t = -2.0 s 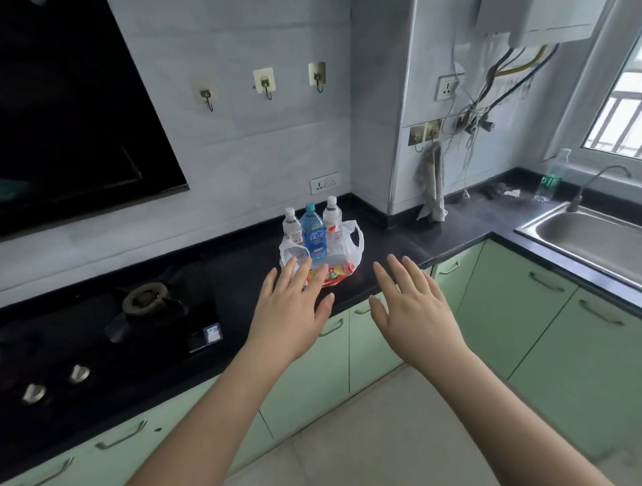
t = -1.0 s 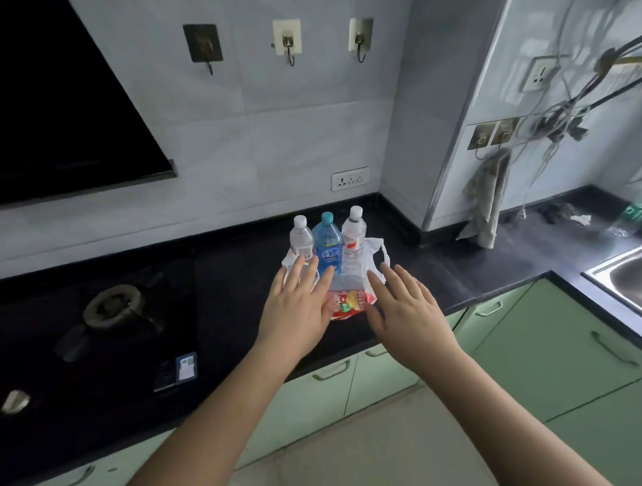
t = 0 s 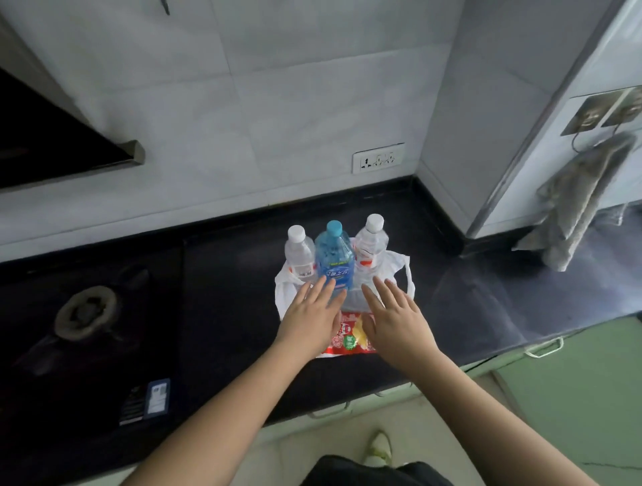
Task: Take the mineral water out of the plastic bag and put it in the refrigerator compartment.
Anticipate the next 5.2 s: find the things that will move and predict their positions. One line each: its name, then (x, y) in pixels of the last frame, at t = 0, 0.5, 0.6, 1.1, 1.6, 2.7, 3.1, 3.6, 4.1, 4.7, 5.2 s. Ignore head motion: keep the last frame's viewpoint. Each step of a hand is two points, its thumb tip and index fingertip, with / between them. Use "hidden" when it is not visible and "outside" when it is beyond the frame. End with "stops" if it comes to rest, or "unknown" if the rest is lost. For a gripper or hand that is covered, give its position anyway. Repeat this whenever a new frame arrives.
clear water bottle with red and white label: (301, 257) (301, 257) (301, 257) (301, 257) (301, 257) (300, 255) (294, 255) (271, 237) (246, 239) (146, 268) (101, 360)
clear water bottle with red and white label: (369, 246) (369, 246) (369, 246) (369, 246) (369, 246) (371, 246) (375, 249) (377, 246) (375, 243) (340, 257) (324, 274)
left hand: (340, 308)/(343, 282) (342, 318)/(331, 319) (336, 317)/(324, 320) (286, 303)/(281, 308) (277, 305)/(270, 302) (324, 276)/(304, 261) (320, 275)/(304, 263) (304, 264)/(291, 246) (261, 256)/(291, 249) (171, 283)/(235, 262) (138, 350)/(212, 312)
right hand: (360, 309)/(364, 280) (365, 311)/(360, 287) (362, 311)/(357, 287) (365, 301)/(365, 283) (368, 288)/(376, 273) (356, 264)/(369, 252) (361, 268)/(377, 253) (360, 268)/(373, 255) (374, 248)/(363, 257) (367, 248)/(324, 242) (367, 247)/(288, 262)

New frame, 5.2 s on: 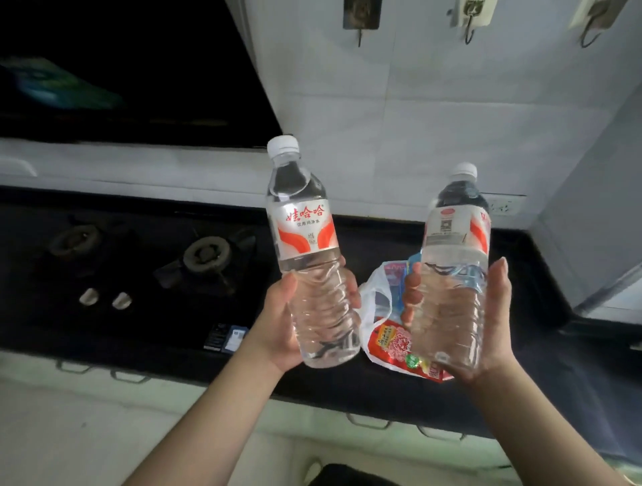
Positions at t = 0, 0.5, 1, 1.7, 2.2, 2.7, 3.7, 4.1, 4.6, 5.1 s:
clear water bottle with red and white label: (310, 256) (219, 397) hidden hidden hidden hidden hidden hidden hidden hidden
clear water bottle with red and white label: (453, 267) (380, 328) outside hidden hidden hidden hidden hidden hidden hidden
left hand: (313, 266)/(352, 266) (235, 443)/(279, 378) unknown
right hand: (499, 258)/(413, 253) (402, 317)/(332, 334) outside unknown

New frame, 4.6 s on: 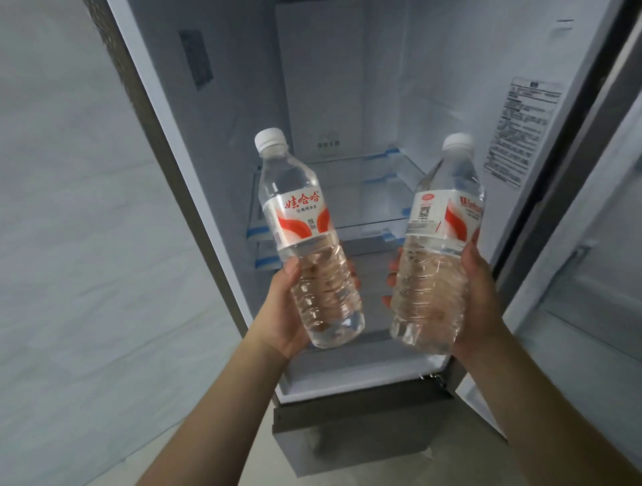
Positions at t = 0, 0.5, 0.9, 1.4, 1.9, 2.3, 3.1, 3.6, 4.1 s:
clear water bottle with red and white label: (307, 243) (288, 166) (296, 146) (307, 142) (314, 141) (313, 138) stops
clear water bottle with red and white label: (439, 246) (380, 163) (366, 136) (359, 135) (366, 131) stops
left hand: (318, 262)/(349, 255) (305, 182)/(307, 186) (315, 157)/(298, 146) (325, 156)/(302, 147) (331, 159)/(311, 146) (331, 157)/(312, 145) (333, 199)/(317, 169) (342, 226)/(327, 195) (359, 293)/(332, 254)
right hand: (472, 250)/(404, 243) (375, 179)/(361, 184) (350, 153)/(358, 147) (345, 153)/(354, 139) (353, 149)/(363, 135) (352, 146)/(366, 135) (366, 188)/(379, 173) (374, 219)/(380, 204) (391, 280)/(391, 258)

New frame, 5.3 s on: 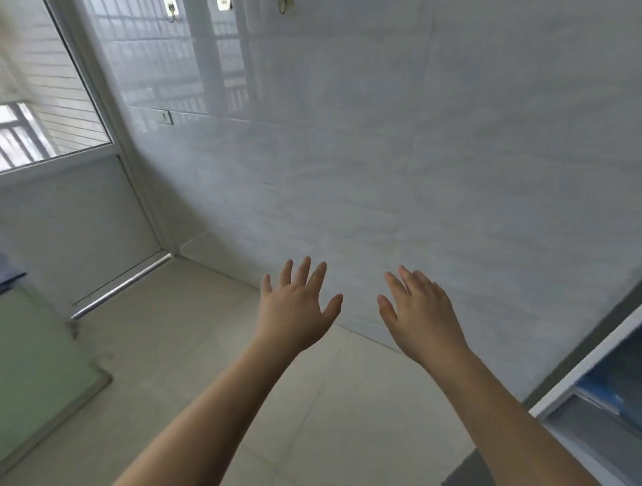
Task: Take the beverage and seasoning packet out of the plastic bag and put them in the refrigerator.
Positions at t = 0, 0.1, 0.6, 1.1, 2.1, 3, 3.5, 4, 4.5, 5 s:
left hand: (339, 292)/(322, 257) (313, 290)/(296, 257) (246, 273)/(222, 251) (126, 334)/(86, 320) outside unknown
right hand: (381, 294)/(389, 268) (353, 291)/(361, 267) (278, 264)/(278, 246) (172, 306)/(159, 291) outside outside unknown

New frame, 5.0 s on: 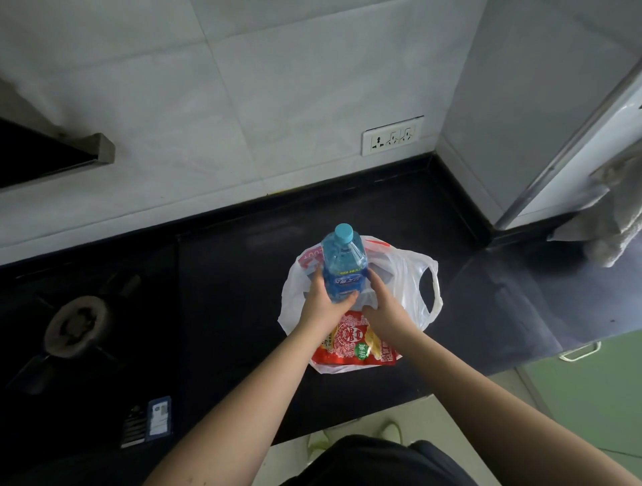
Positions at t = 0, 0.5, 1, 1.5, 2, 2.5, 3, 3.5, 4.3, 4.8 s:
blue beverage bottle: (344, 265) (340, 258) (340, 257) (341, 248) (319, 234) (302, 247) (283, 263) (227, 288) (236, 391) outside
red seasoning packet: (353, 341) (353, 341) (356, 338) (354, 332) (376, 316) (405, 296) (415, 276) (393, 282) (394, 359) outside
left hand: (358, 288)/(332, 264) (360, 278)/(327, 251) (367, 273)/(322, 254) (358, 270)/(325, 238) (330, 257)/(302, 230) (289, 253)/(305, 234) (240, 251)/(294, 243) (169, 317)/(241, 280) outside/(213, 399) outside
right hand: (360, 299)/(362, 266) (365, 309)/(352, 277) (346, 366)/(346, 321) (349, 353)/(343, 318) (369, 301)/(362, 288) (411, 289)/(407, 286) (420, 282)/(416, 272) (400, 287)/(400, 273) (403, 368)/(395, 330) outside/(222, 474)

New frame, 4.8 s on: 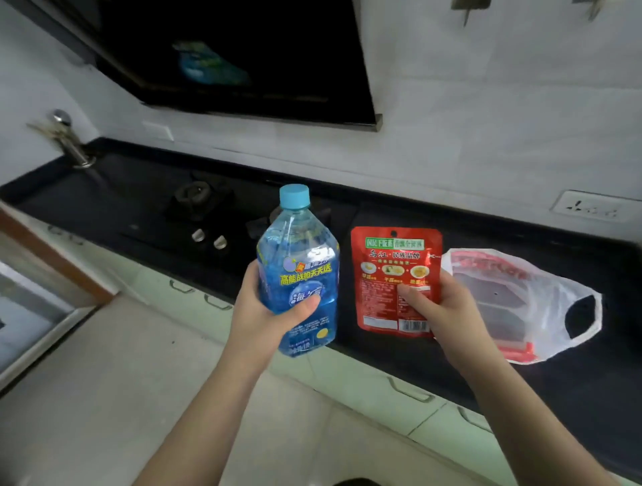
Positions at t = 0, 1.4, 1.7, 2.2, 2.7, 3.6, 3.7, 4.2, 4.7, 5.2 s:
blue beverage bottle: (299, 273) outside outside outside outside outside outside hidden hidden hidden
red seasoning packet: (397, 281) outside outside outside outside outside outside outside outside outside
left hand: (318, 301)/(291, 260) outside outside outside outside outside outside unknown
right hand: (402, 285)/(403, 269) outside outside outside outside outside outside outside outside outside

